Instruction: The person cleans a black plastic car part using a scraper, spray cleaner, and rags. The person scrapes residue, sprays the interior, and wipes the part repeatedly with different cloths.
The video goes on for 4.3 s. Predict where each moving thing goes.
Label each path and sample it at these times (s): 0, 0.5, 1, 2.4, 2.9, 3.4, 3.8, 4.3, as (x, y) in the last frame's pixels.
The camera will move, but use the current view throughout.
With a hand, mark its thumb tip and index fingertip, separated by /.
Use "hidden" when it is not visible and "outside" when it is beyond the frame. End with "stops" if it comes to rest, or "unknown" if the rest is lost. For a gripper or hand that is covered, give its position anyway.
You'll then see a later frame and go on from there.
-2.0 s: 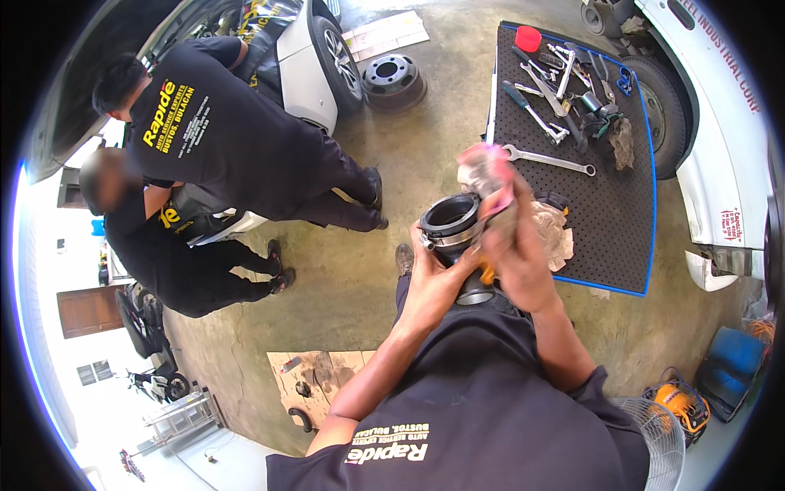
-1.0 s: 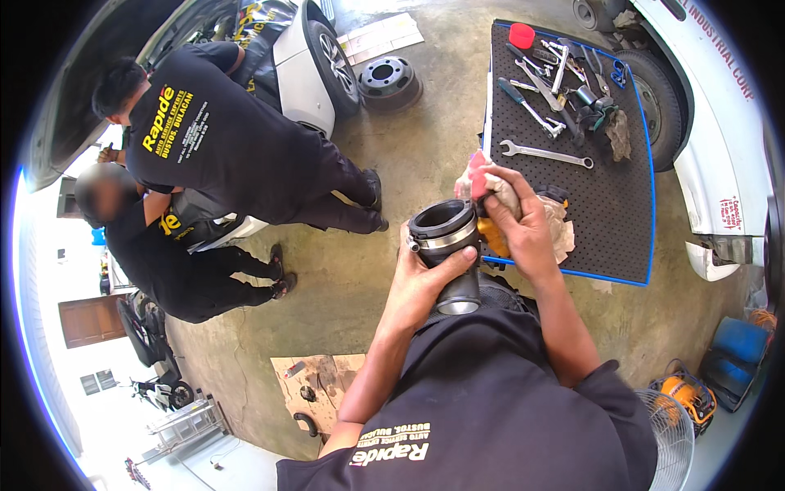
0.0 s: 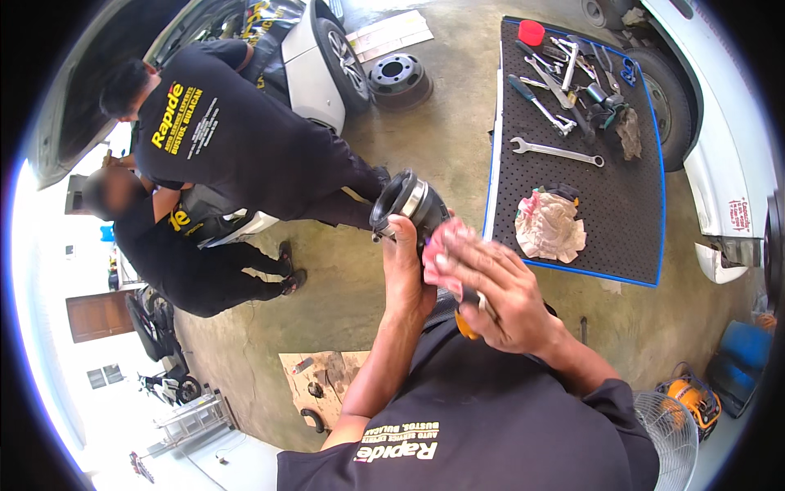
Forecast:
black plastic elbow pipe with metal clamp: (420, 216) (420, 233) (433, 237) (431, 277) (449, 286) (435, 280) (420, 283) (433, 289)
greasy pink-edged rag with orange patch: (449, 260) (446, 239) (493, 218) (507, 238) (497, 253) (489, 264) (502, 253) (485, 259)
left hand: (387, 221)/(429, 199) (359, 242)/(439, 204) (364, 235)/(432, 195) (358, 317)/(415, 216) (383, 340)/(433, 228) (362, 319)/(424, 227) (349, 326)/(416, 233) (376, 345)/(415, 240)
right hand: (462, 298)/(449, 255) (451, 278)/(441, 252) (530, 216)/(487, 185) (527, 221)/(495, 208) (487, 245)/(472, 246) (472, 253)/(467, 251) (518, 235)/(496, 217) (476, 232)/(461, 233)

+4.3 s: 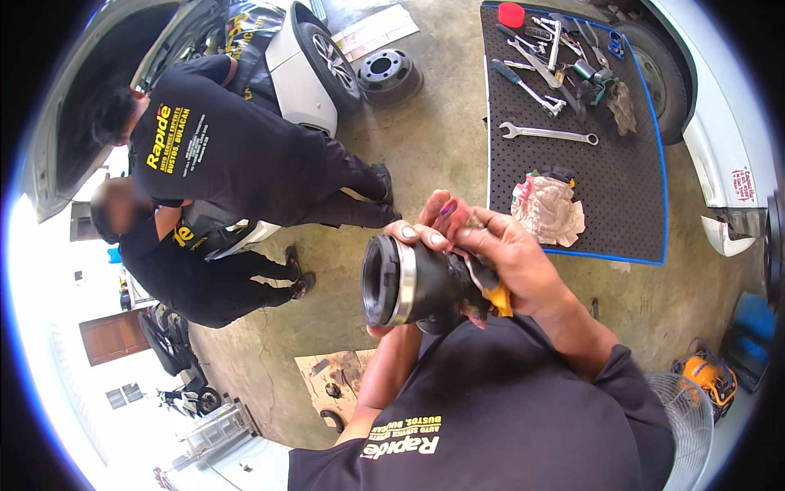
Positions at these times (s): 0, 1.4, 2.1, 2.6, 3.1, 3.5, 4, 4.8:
black plastic elbow pipe with metal clamp: (421, 286) (502, 208) (489, 210) (501, 216) (507, 234) (511, 237) (509, 238) (509, 251)
greasy pink-edged rag with orange patch: (471, 252) (543, 191) (526, 170) (570, 164) (584, 170) stops
kitchen knife with dark gray handle: (556, 82) (556, 82) (556, 82) (556, 82) (551, 81) (561, 59) (551, 116) (544, 223)
left hand: (370, 345)/(397, 238) (515, 220)/(490, 183) (498, 224)/(473, 189) (516, 233)/(483, 202) (527, 247)/(482, 242) (534, 248)/(489, 248) (531, 245)/(484, 247) (535, 255)/(508, 266)
right hand: (461, 225)/(448, 226) (537, 203)/(533, 182) (542, 190)/(537, 184) (578, 171)/(578, 168) (554, 88)/(564, 82) (566, 87)/(569, 75) (533, 121)/(518, 134) (558, 228)/(534, 206)

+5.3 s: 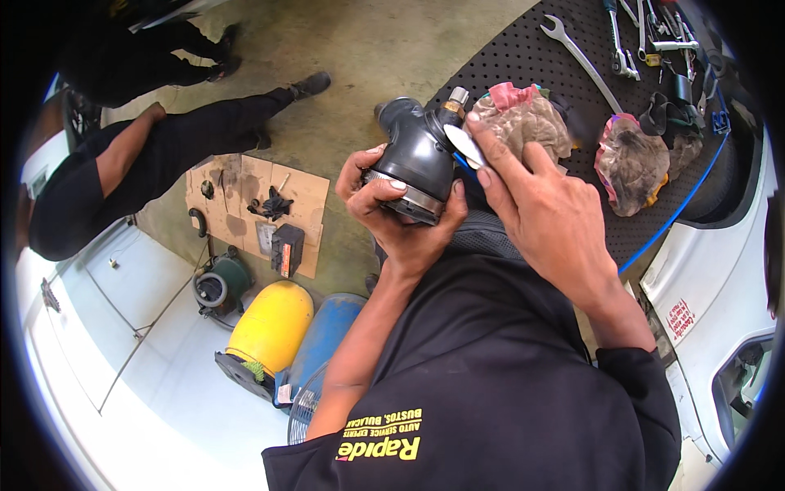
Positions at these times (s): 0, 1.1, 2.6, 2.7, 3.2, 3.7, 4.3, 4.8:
black plastic elbow pipe with metal clamp: (417, 155) (393, 161) (399, 162) (399, 163) (400, 160) stops
kitchen knife with dark gray handle: (478, 157) (433, 141) (557, 90) (515, 63) (507, 44) (497, 25) (481, 27) (416, 47)
left hand: (457, 185)/(394, 182) (432, 179)/(373, 177) (433, 180)/(373, 173) (433, 179)/(374, 171) (437, 179)/(377, 168) (435, 178)/(377, 169) (432, 178)/(375, 170) (439, 181)/(382, 171)
right hand: (490, 177)/(477, 124) (450, 160)/(442, 123) outside/(413, 29) (380, 17)/(392, 43) (349, 58)/(383, 60) (331, 61)/(373, 58) (317, 71)/(367, 60) (404, 65)/(429, 56)

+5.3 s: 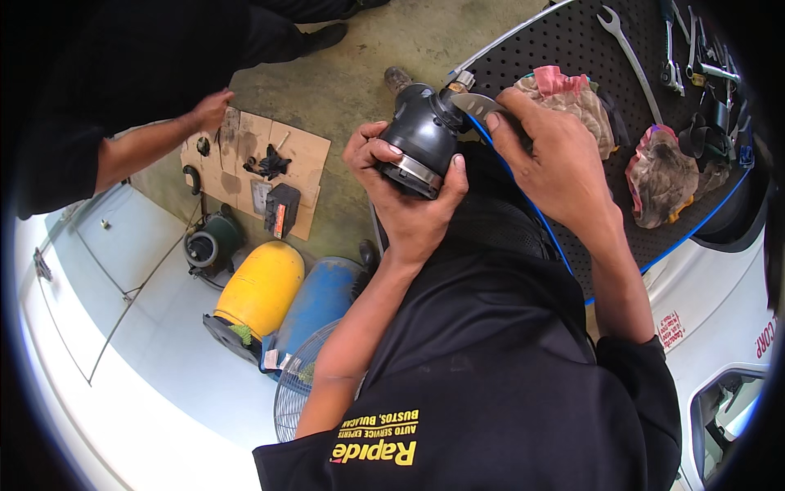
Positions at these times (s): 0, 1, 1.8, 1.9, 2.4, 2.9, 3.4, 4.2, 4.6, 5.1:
left hand: (458, 163)/(392, 147) (458, 164)/(397, 149) (459, 162)/(402, 148) (459, 162)/(401, 149) (459, 163)/(400, 148) (454, 161)/(391, 145) (453, 158)/(384, 137) (458, 161)/(399, 146) (464, 163)/(409, 149) (465, 163)/(408, 150)
right hand: (498, 121)/(506, 123) (498, 124)/(513, 125) (500, 121)/(512, 120) (500, 120)/(512, 119) (499, 119)/(513, 121) (494, 126)/(509, 128) (488, 125)/(508, 132) (501, 137)/(505, 125) (500, 136)/(498, 107) (497, 140)/(494, 110)

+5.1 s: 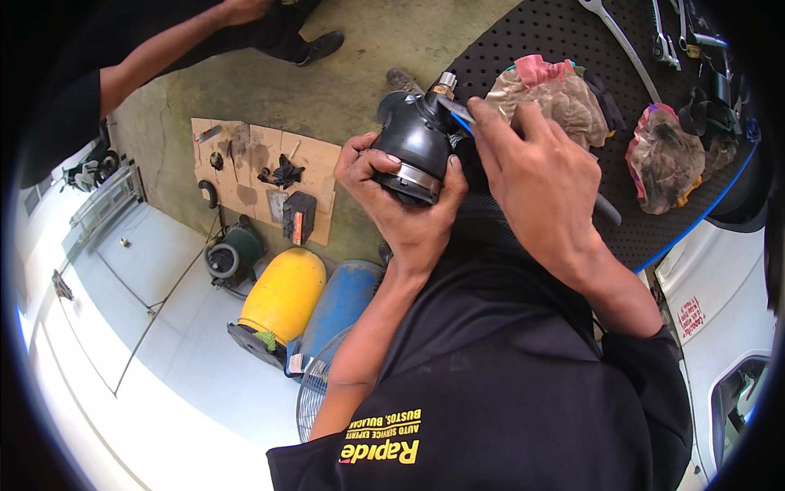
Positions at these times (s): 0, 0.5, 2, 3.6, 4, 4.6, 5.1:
kitchen knife with dark gray handle: (470, 120) (466, 125) (469, 141) (467, 118) (468, 117) (467, 126) (500, 125)
right hand: (484, 138)/(477, 108) (485, 145)/(476, 112) (483, 157)/(478, 133) (483, 135)/(479, 110) (484, 136)/(480, 112) (484, 139)/(492, 135) (493, 126)/(500, 132)

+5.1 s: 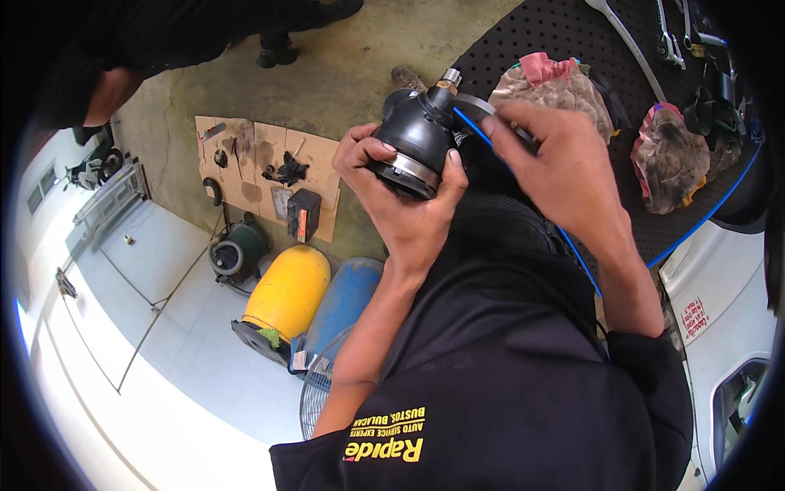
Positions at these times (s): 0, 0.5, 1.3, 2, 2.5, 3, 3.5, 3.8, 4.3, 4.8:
kitchen knife with dark gray handle: (505, 124) (493, 133) (495, 131) (495, 155) (495, 173) (518, 226) (525, 219) (526, 226) (525, 229) (521, 232)
left hand: (454, 160)/(389, 150) (450, 158)/(383, 147) (443, 153)/(374, 139) (456, 160)/(394, 152) (458, 162)/(399, 155) (454, 161)/(394, 156) stops
right hand: (498, 125)/(504, 131) (484, 136)/(494, 140) (483, 139)/(498, 146) (492, 157)/(493, 131) (488, 162)/(492, 169) (479, 156)/(475, 179) (472, 151)/(468, 175) (481, 155)/(472, 184) (477, 156)/(469, 185) (474, 156)/(466, 185)

